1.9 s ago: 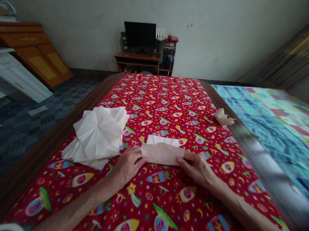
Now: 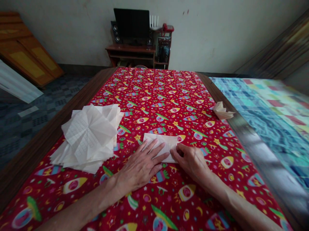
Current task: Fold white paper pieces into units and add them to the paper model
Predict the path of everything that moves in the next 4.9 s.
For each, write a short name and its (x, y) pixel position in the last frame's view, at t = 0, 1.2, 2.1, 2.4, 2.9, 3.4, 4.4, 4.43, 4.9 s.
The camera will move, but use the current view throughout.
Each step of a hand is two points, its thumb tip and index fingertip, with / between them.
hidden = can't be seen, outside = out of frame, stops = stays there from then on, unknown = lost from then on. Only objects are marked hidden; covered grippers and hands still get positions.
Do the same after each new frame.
creased white paper sheet: (162, 146) (162, 148) (160, 146) (159, 146) (163, 149) (165, 157) (164, 147) stops
left hand: (161, 167)/(171, 154) (158, 168)/(161, 151) (148, 153)/(150, 139) (149, 160)/(154, 145) (149, 154)/(158, 149) (155, 170)/(159, 166) (154, 147)/(150, 153) (154, 147)/(150, 152) (153, 146)/(149, 147)
right hand: (173, 150)/(179, 158) (171, 168)/(168, 163) (166, 166)/(158, 159) (167, 161)/(160, 157) (178, 149)/(170, 145) (181, 166)/(174, 165) (176, 150)/(181, 158) stops

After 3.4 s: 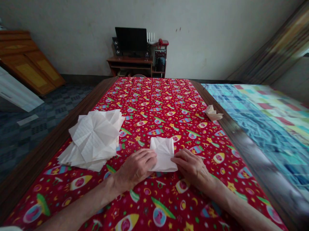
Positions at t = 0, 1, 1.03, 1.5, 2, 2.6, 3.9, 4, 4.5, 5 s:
creased white paper sheet: (163, 155) (162, 146) (162, 146) (161, 146) (163, 143) (162, 143) (162, 145) (162, 146) (166, 135) (161, 145)
left hand: (155, 166)/(158, 163) (153, 147)/(149, 152) (153, 146)/(149, 151) (152, 146)/(149, 147) (165, 162)/(172, 151) (162, 165)/(166, 150) (150, 156)/(155, 152) (149, 156)/(155, 153) (145, 147)/(154, 139) (156, 160)/(159, 159)
right hand: (177, 162)/(171, 162) (173, 148)/(177, 156) (173, 148)/(177, 156) (173, 147)/(177, 155) (173, 147)/(177, 154) (169, 173)/(166, 150) (171, 153)/(176, 151) (170, 153)/(176, 152) (179, 144)/(176, 146) (168, 158)/(167, 160)

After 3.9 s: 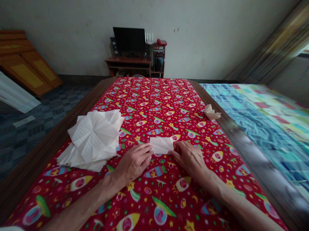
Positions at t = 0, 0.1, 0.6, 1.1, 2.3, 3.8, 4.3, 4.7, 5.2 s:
creased white paper sheet: (162, 145) (162, 145) (166, 134) (161, 144) (162, 143) (161, 143) (159, 144) (159, 144) (158, 142)
left hand: (150, 155)/(155, 152) (149, 156)/(155, 152) (145, 147)/(154, 139) (156, 159)/(159, 158) (154, 152)/(151, 155) (148, 164)/(160, 156) (139, 165)/(151, 159) (153, 166)/(161, 160) (152, 154)/(157, 155)
right hand: (171, 152)/(176, 151) (170, 152)/(175, 151) (179, 143)/(176, 145) (168, 157)/(167, 159) (171, 166)/(165, 157) (171, 160)/(168, 160) (171, 160)/(169, 161) (172, 142)/(172, 137) (175, 155)/(170, 149)

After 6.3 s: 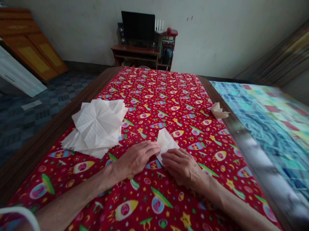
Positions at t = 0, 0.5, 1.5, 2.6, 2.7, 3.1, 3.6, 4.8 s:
left hand: (152, 156)/(162, 152) (150, 156)/(162, 151) (150, 160)/(161, 154) (151, 160)/(163, 153) (151, 160)/(162, 153) (148, 160)/(161, 153) (163, 147)/(167, 142) (164, 140)/(164, 138)
right hand: (167, 166)/(163, 165) (169, 149)/(173, 156) (169, 148)/(174, 155) (163, 181)/(161, 156) (167, 182)/(165, 157) (178, 179)/(172, 162) (175, 155)/(180, 154) (178, 154)/(179, 158)

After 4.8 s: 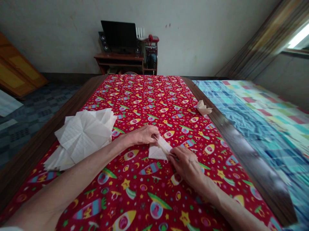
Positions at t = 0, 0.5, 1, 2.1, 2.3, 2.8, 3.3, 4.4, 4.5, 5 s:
creased white paper sheet: (160, 148) (159, 147) (160, 147) (160, 146) (160, 146) (159, 146) (160, 147) (155, 140) stops
left hand: (157, 143)/(156, 141) (152, 143)/(151, 144) (152, 145)/(152, 147) (153, 164)/(160, 151) (147, 161)/(154, 150) (152, 146)/(153, 133) (150, 147)/(146, 146) (143, 146)/(143, 148) (143, 144)/(141, 147) (143, 140)/(140, 144)
right hand: (170, 155)/(172, 158) (166, 145)/(166, 143) (171, 148)/(168, 149) (176, 161)/(167, 151) (175, 157)/(169, 151) (168, 147)/(168, 136) (169, 146)/(167, 141) (169, 145)/(169, 148) (169, 143)/(170, 147) (167, 140)/(171, 143)

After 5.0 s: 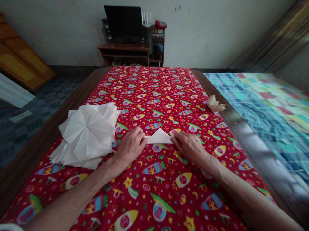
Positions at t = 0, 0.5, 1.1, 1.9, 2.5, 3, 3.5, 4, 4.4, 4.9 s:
creased white paper sheet: (159, 137) (163, 136) (160, 136) (159, 138) (155, 136) (152, 130) (160, 135) (160, 135) (161, 139) (162, 142)
left hand: (147, 137)/(144, 141) (156, 148)/(163, 138) (161, 157)/(167, 144) (142, 151)/(148, 141) (142, 141)/(147, 131) (156, 136)/(154, 129) (153, 135)/(158, 125) (158, 135)/(165, 126) (152, 137)/(160, 129) (155, 142)/(160, 138)
right hand: (173, 138)/(176, 142) (173, 138)/(177, 142) (174, 140)/(172, 136) (170, 152)/(165, 145) (165, 142)/(163, 142) (160, 140)/(158, 142) (166, 134)/(167, 136) (164, 138)/(163, 133) (167, 137)/(167, 138) (171, 144)/(166, 142)

